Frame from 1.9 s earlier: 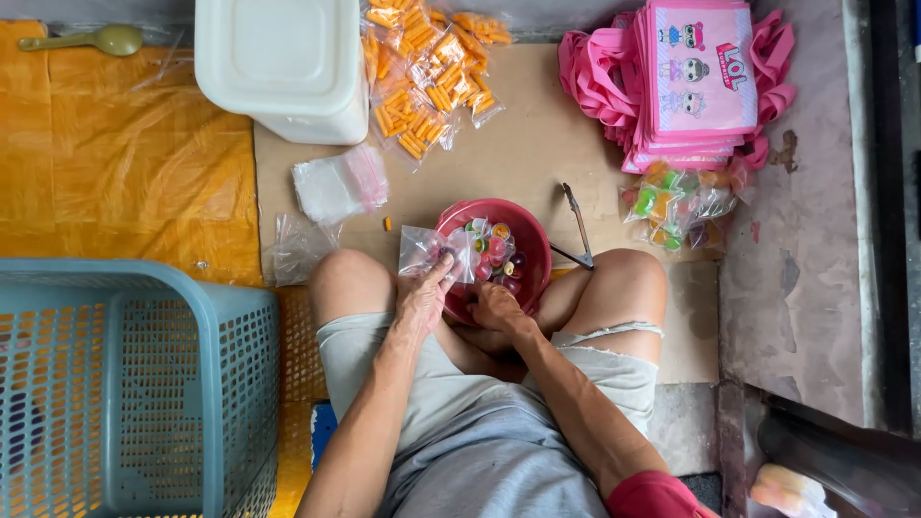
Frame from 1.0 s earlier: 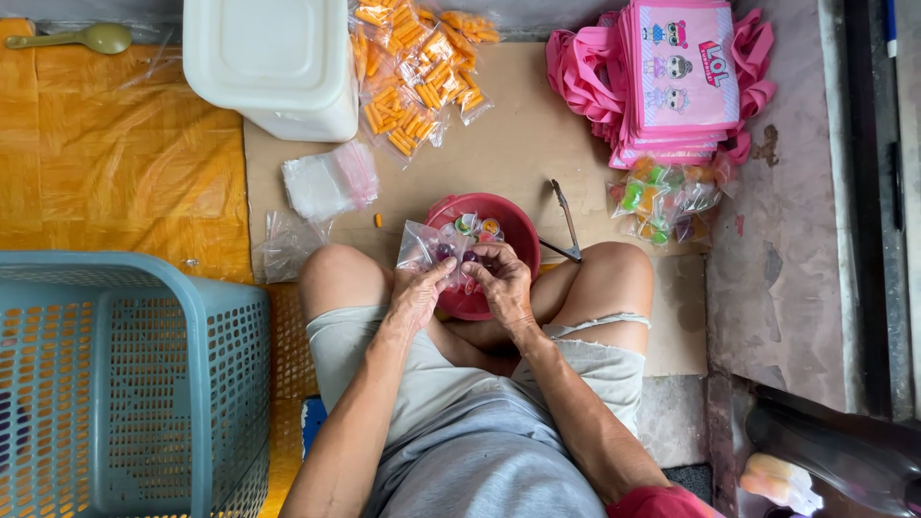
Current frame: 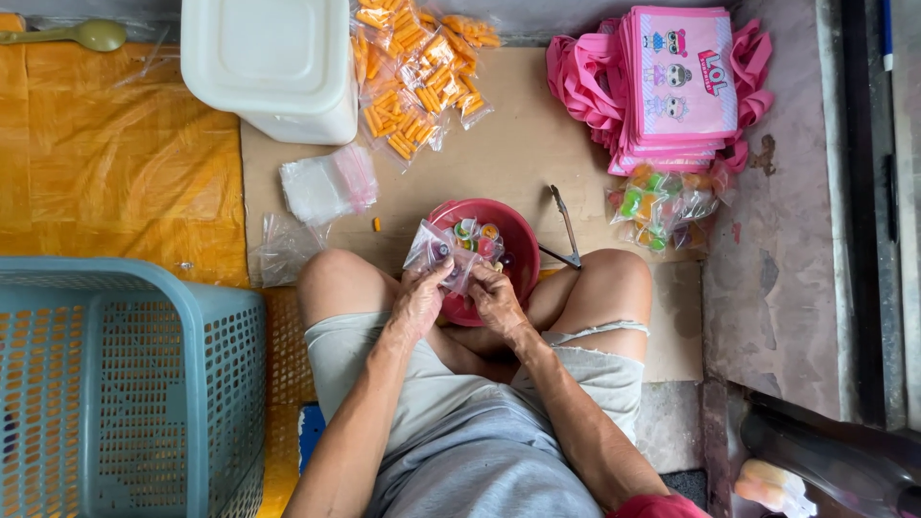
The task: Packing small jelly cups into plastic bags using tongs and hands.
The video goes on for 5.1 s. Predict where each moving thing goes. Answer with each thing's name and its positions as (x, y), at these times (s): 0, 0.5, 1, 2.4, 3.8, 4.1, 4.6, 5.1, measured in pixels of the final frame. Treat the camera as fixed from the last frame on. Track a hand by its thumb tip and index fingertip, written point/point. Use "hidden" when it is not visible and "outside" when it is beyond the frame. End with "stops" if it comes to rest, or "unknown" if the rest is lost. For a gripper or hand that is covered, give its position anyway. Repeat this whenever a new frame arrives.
purple jelly cup: (440, 252) (445, 275) (441, 271) hidden hidden hidden hidden hidden
pink jelly cup: hidden hidden hidden (490, 256) (457, 258) hidden hidden hidden
left hand: (455, 259)/(450, 250) (448, 257)/(438, 242) (441, 249)/(437, 235) (448, 255)/(435, 246) (461, 256)/(443, 246) (448, 249)/(433, 245) (441, 251)/(428, 247) (439, 246)/(429, 248)
right hand: (469, 281)/(453, 277) (473, 282)/(460, 291) (466, 282)/(456, 266) (482, 264)/(486, 256) (466, 272)/(472, 271) (475, 264)/(468, 266) (472, 299)/(477, 291) (494, 269)/(494, 253)

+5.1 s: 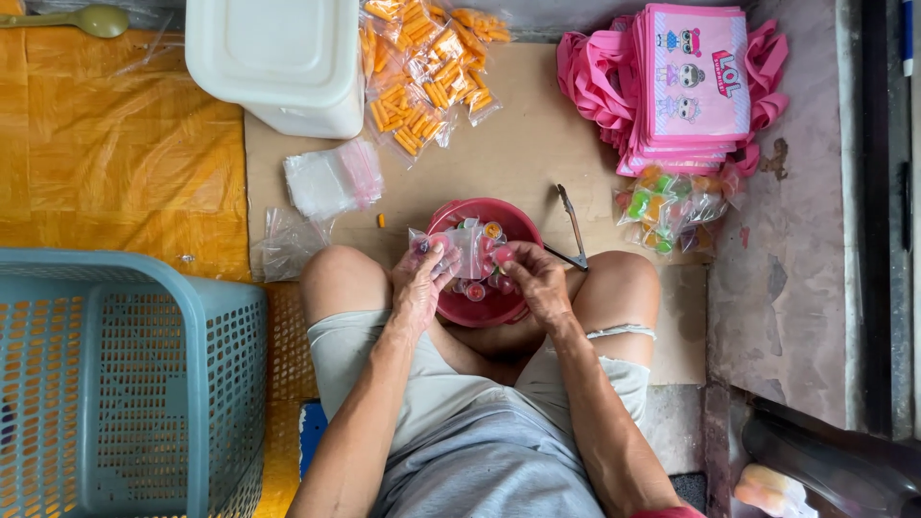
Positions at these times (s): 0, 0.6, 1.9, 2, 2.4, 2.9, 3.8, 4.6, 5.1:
clear zip bag: (448, 253) (456, 261) (479, 293) (478, 294) (473, 289) (480, 296) (480, 300) (481, 294) (476, 282)
pink jelly cup: (501, 255) (466, 266) hidden hidden hidden hidden hidden hidden hidden
left hand: (444, 242)/(434, 244) (453, 248)/(441, 248) (489, 280)/(486, 273) (478, 276)/(480, 274) (474, 273)/(477, 267) (487, 279)/(489, 279) (486, 283)/(489, 276) (478, 281)/(467, 264) (462, 273)/(451, 259)
right hand: (499, 266)/(500, 250) (471, 273)/(473, 259) (490, 277)/(502, 255) (489, 278)/(502, 258) (499, 267)/(510, 258) (497, 269)/(510, 259) (487, 277)/(502, 262) (483, 278)/(500, 264) (496, 272)/(512, 262)

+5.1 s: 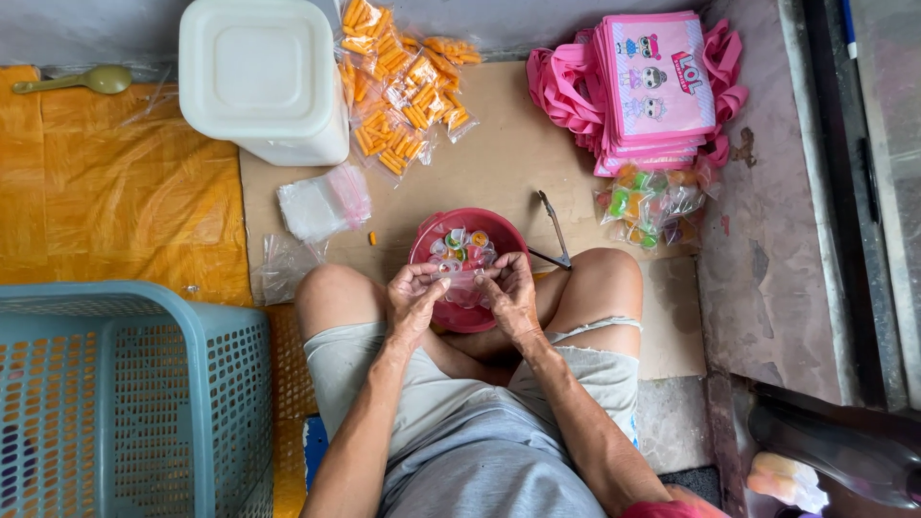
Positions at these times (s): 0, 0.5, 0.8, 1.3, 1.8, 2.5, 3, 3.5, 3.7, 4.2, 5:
clear zip bag: (460, 289) (460, 289) (458, 293) (467, 274) (548, 240) (672, 163) stops
clear zip bag: hidden hidden hidden hidden hidden hidden (333, 201) (287, 203) (352, 183) (477, 261) (411, 264)
left hand: (448, 282)/(437, 270) (442, 275)/(434, 266) (447, 271)/(443, 263) (476, 281)/(468, 267) (455, 257)/(435, 240) (357, 218)/(344, 213) (348, 214)/(330, 215) (287, 203)/(295, 205) (354, 218)/(361, 203) (449, 283)/(444, 269) (438, 264)/(428, 266)
right hand: (481, 279)/(496, 268) (485, 277)/(498, 266) (487, 274)/(499, 269) (466, 283)/(471, 277) (561, 251)/(568, 248) (686, 362)/(689, 359) (686, 379)/(691, 379) (656, 333)/(661, 329) (591, 300)/(587, 298) (490, 278)/(489, 274) (562, 270)/(569, 243)

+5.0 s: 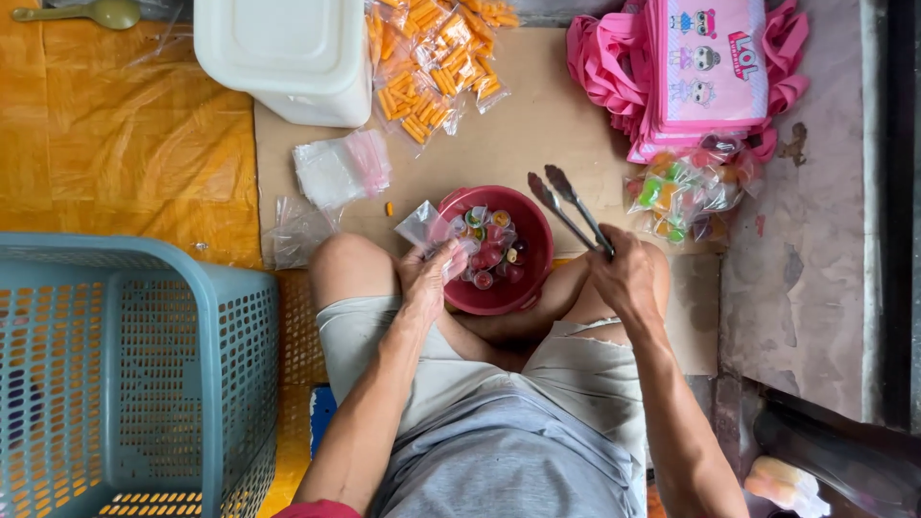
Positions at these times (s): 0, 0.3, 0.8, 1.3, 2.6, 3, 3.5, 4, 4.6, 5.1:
metal tongs: (573, 213) (527, 289) (532, 283) (523, 289) (502, 285) (581, 215) (581, 227) stops
left hand: (460, 239)/(449, 240) (459, 238)/(445, 233) (467, 243)/(455, 240) (454, 232)/(445, 235) (435, 228)/(430, 220) (417, 223)/(428, 221) (401, 221)/(423, 219) (411, 221)/(431, 219) (418, 222)/(435, 219) (452, 228)/(446, 221)
right hand: (591, 257)/(601, 228) (552, 337)/(558, 304) (552, 331)/(558, 301) (547, 333)/(548, 305) (536, 322)/(533, 286) (588, 242)/(603, 228) (478, 259)/(475, 247) (474, 278)/(480, 266) (463, 262)/(472, 249) (460, 258)/(475, 259)

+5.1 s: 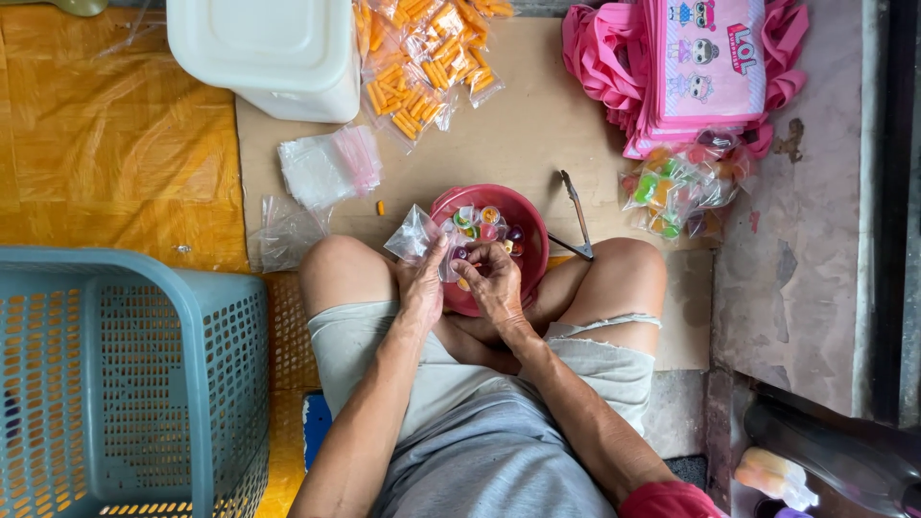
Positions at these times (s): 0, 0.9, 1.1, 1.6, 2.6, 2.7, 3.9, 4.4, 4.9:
clear zip bag: (424, 243) (428, 245) (431, 247) (441, 241) (470, 258) (471, 262) (449, 246) (449, 238) (444, 238)
purple jelly cup: (459, 255) hidden hidden hidden (462, 242) (460, 243) (429, 236) (428, 230) (422, 232)
purple jelly cup: (515, 235) hidden hidden (482, 255) (474, 271) (473, 274) hidden hidden hidden
left hand: (447, 231)/(439, 223) (458, 240)/(443, 230) (457, 241)/(444, 231) (467, 245)/(458, 235) (486, 266)/(475, 238) (485, 265)/(477, 242) (448, 242)/(443, 235) (440, 236)/(434, 228) (436, 231)/(430, 226)
right hand: (455, 261)/(470, 261) (509, 251)/(505, 244) (511, 254)/(506, 243) (476, 267)/(488, 250) (479, 275)/(467, 269) (478, 272)/(466, 263) (503, 251)/(498, 245) (488, 273)/(492, 265) (472, 281)/(484, 268)

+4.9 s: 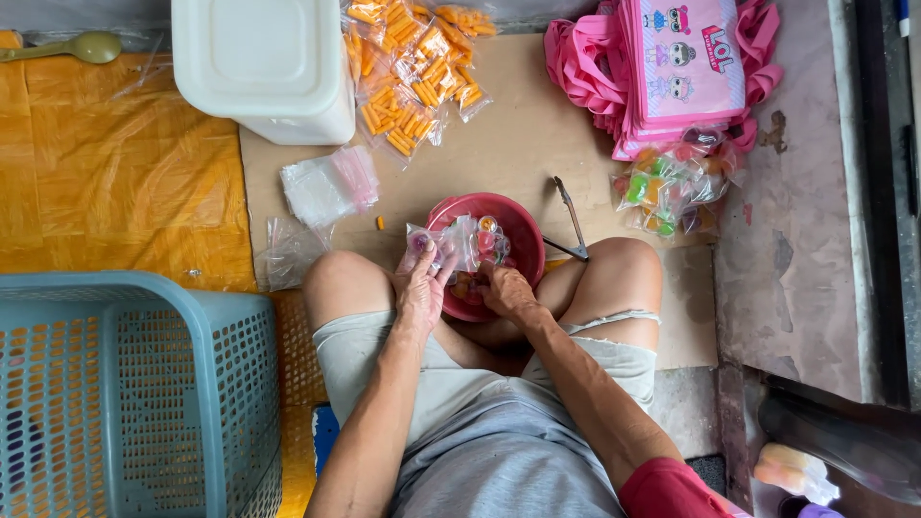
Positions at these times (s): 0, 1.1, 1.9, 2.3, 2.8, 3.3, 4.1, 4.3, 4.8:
clear zip bag: (440, 248) (454, 257) (459, 252) (446, 248) (451, 249) (456, 253) (458, 256) (454, 261) (485, 270)
purple jelly cup: (419, 243) (437, 247) hidden hidden hidden hidden (432, 247) hidden hidden
pink jelly cup: hidden (493, 256) (459, 247) (449, 244) (452, 244) (458, 250) hidden hidden hidden
pink jelly cup: hidden hidden hidden hidden (503, 249) (485, 266) hidden hidden hidden
left hand: (432, 241)/(427, 237) (454, 241)/(447, 239) (454, 246)/(446, 239) (441, 242)/(433, 237) (444, 241)/(436, 236) (449, 246)/(441, 241) (455, 247)/(442, 244) (458, 251)/(441, 248) (457, 258)/(466, 260)
right hand: (474, 290)/(485, 278) (483, 266)/(493, 246) (486, 264)/(476, 263) (506, 276)/(506, 278) (496, 259)/(504, 242) (482, 263)/(483, 260) (476, 261)/(470, 267) (463, 275)/(465, 271) (511, 253)/(509, 252)

